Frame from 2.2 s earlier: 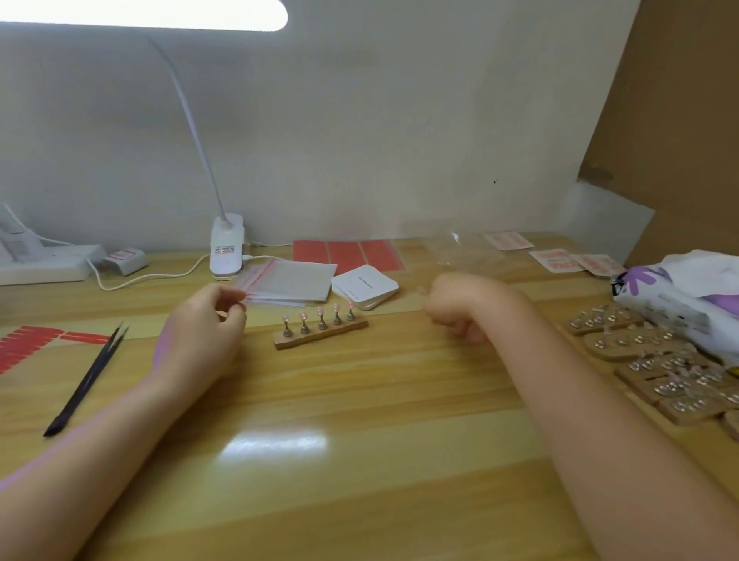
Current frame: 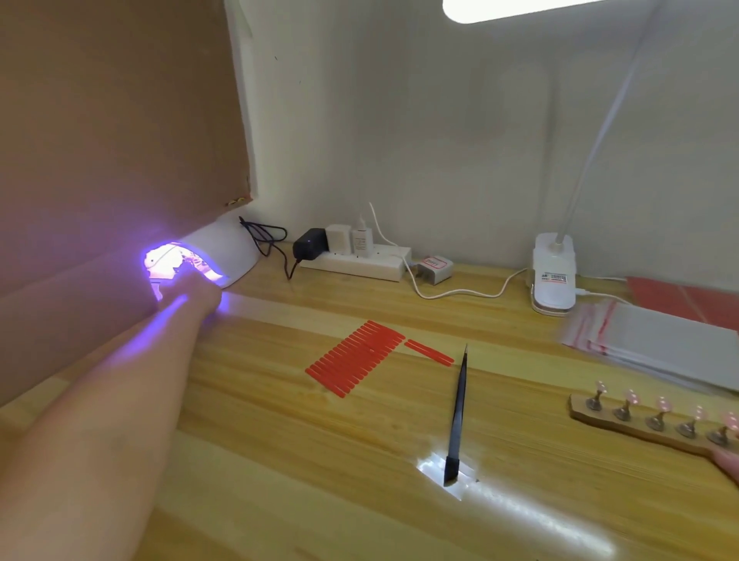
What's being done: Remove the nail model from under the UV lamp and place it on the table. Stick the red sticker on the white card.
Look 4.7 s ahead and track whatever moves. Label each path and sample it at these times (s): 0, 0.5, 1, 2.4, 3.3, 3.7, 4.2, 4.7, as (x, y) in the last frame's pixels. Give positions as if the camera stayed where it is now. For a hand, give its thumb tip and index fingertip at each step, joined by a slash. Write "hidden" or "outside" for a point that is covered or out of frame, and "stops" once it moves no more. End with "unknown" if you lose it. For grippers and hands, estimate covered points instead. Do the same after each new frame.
wooden nail stand with pink nail tips: hidden hidden hidden (584, 343) outside outside outside outside
wooden nail stand with pink nail tips: hidden hidden hidden (641, 425) (642, 424) (664, 434) (715, 451) (722, 451)

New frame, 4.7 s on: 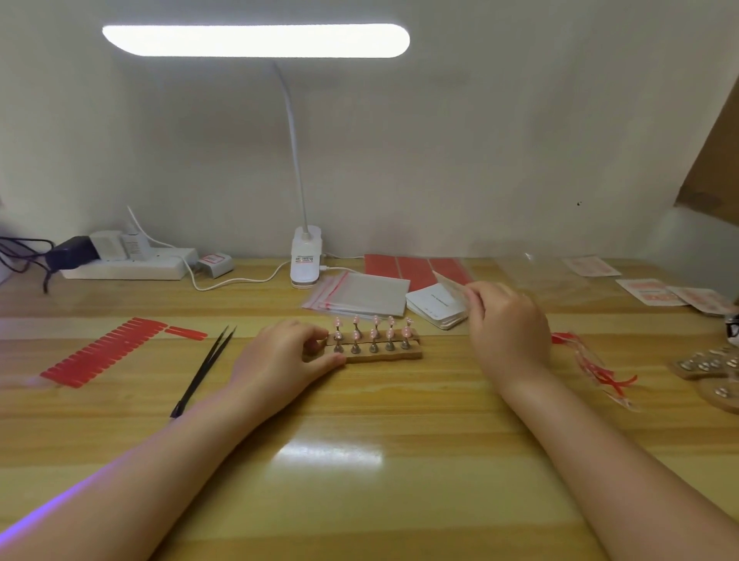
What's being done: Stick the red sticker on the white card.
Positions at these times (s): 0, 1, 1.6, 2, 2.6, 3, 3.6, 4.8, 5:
white Handmade Nail card: (457, 291) (356, 240) (368, 295) (372, 269) (378, 393) (385, 395) (385, 395) (368, 344) (360, 313)
left hand: (344, 351)/(331, 328) (331, 261)/(336, 260) (341, 271)/(338, 266) (345, 287)/(325, 270) (366, 384)/(359, 357) (360, 349)/(338, 341) (347, 341)/(341, 326) (361, 345)/(362, 304) (342, 306)/(335, 272)
right hand: (475, 289)/(468, 297) (396, 281)/(407, 258) (391, 286)/(402, 254) (408, 290)/(410, 284) (410, 373)/(418, 381) (420, 347)/(424, 354) (427, 345)/(420, 353) (401, 338)/(399, 316) (391, 316)/(394, 293)

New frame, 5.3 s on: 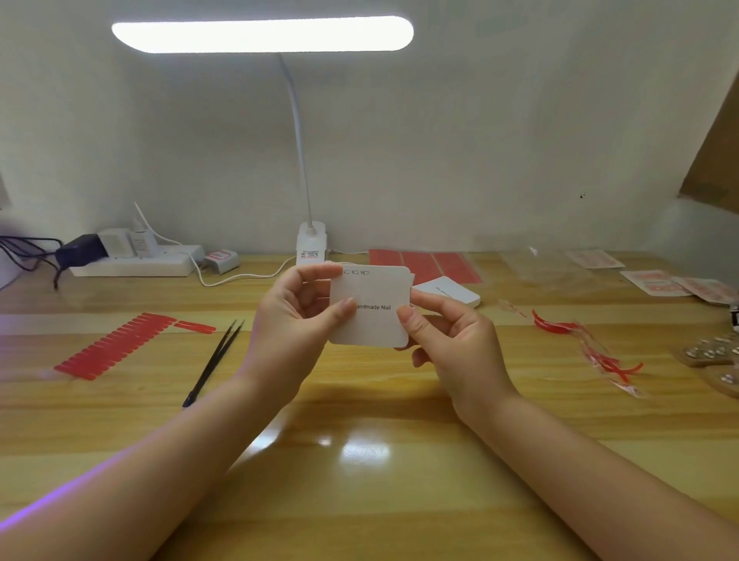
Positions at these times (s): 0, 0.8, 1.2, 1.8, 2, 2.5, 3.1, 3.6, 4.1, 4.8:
white Handmade Nail card: (369, 307) (367, 382) stops
clear sheet of red sticker strips: (117, 345) (117, 345) (119, 346) (129, 324) (149, 271) (325, 299) (364, 329) (361, 343) (365, 344) (360, 323)
red sticker strip: (194, 329) (194, 329) (194, 329) (173, 302) (169, 263) (349, 249) (388, 288) (376, 296) (380, 305) (346, 211)
black tweezers: (214, 363) (214, 363) (214, 363) (182, 359) (173, 356) stops
left hand: (354, 301)/(340, 271) (288, 315)/(262, 306) (188, 350)/(133, 355) (163, 316)/(129, 334) (162, 267)/(129, 290) (320, 268)/(318, 262) (371, 268)/(370, 252) (376, 276)/(370, 249) (375, 281)/(369, 279) (313, 233)/(316, 196)
right hand: (399, 310)/(401, 290) (388, 360)/(387, 359) (393, 359)/(396, 368) (393, 358)/(396, 370) (395, 360)/(397, 371) (400, 283)/(414, 235) (404, 264)/(395, 280) (389, 275)/(383, 290) (392, 274)/(386, 291) (398, 273)/(392, 281)

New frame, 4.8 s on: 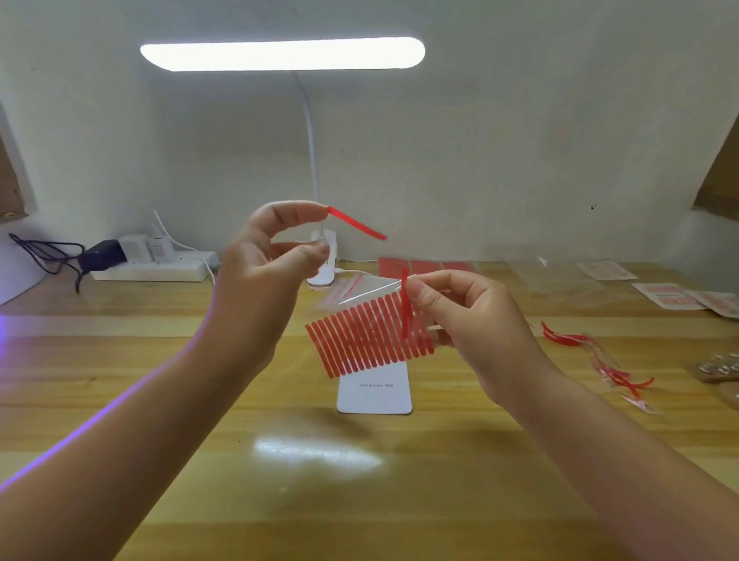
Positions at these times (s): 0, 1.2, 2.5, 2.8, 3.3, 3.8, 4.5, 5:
white Handmade Nail card: (375, 386) (375, 386) (375, 386) (375, 386) (376, 386) (397, 391) (396, 290) (369, 293)
clear sheet of red sticker strips: (369, 333) (371, 273) (131, 342) (103, 354) stops
red sticker strip: (358, 224) (364, 201) (110, 239) (219, 233) (335, 253) (351, 270) (330, 243) (313, 238)
left hand: (326, 244)/(329, 208) (397, 329)/(344, 197) (134, 317)/(109, 245) (225, 251)/(202, 222) (302, 282)/(310, 246) (336, 286)/(327, 262) (331, 241)/(296, 208) (335, 249)/(287, 197)
right hand: (407, 283)/(401, 291) (398, 291)/(396, 273) (400, 369)/(398, 368) (377, 364)/(396, 365) (371, 401)/(394, 353) (377, 415)/(401, 355) (399, 294)/(424, 250) (373, 309)/(396, 233)

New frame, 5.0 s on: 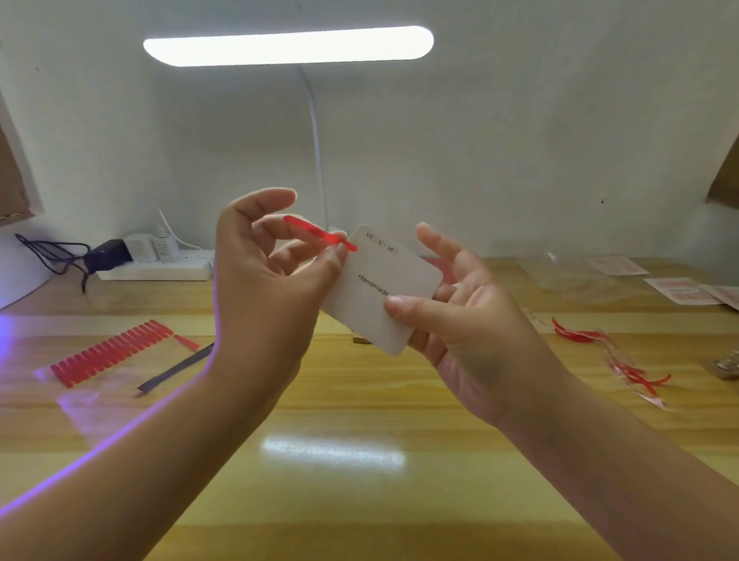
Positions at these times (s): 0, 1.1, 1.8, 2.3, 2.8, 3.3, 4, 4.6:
white Handmade Nail card: (380, 289) (359, 298) (362, 295) (364, 281) (365, 286) (370, 292) (379, 282) (383, 274)
red sticker strip: (321, 234) (336, 252) (358, 264) (322, 238) (357, 263) (363, 269) (381, 258) (387, 253)
left hand: (344, 244)/(295, 192) (357, 246)/(308, 211) (370, 262)/(324, 220) (340, 233)/(295, 197) (371, 259)/(327, 217) (381, 268)/(337, 228) (368, 246)/(336, 207) (373, 241)/(328, 234)
right hand: (383, 306)/(406, 228) (370, 301)/(352, 256) (366, 304)/(355, 251) (380, 302)/(379, 249) (372, 298)/(350, 258) (380, 287)/(349, 271) (414, 266)/(384, 252) (420, 257)/(394, 245)

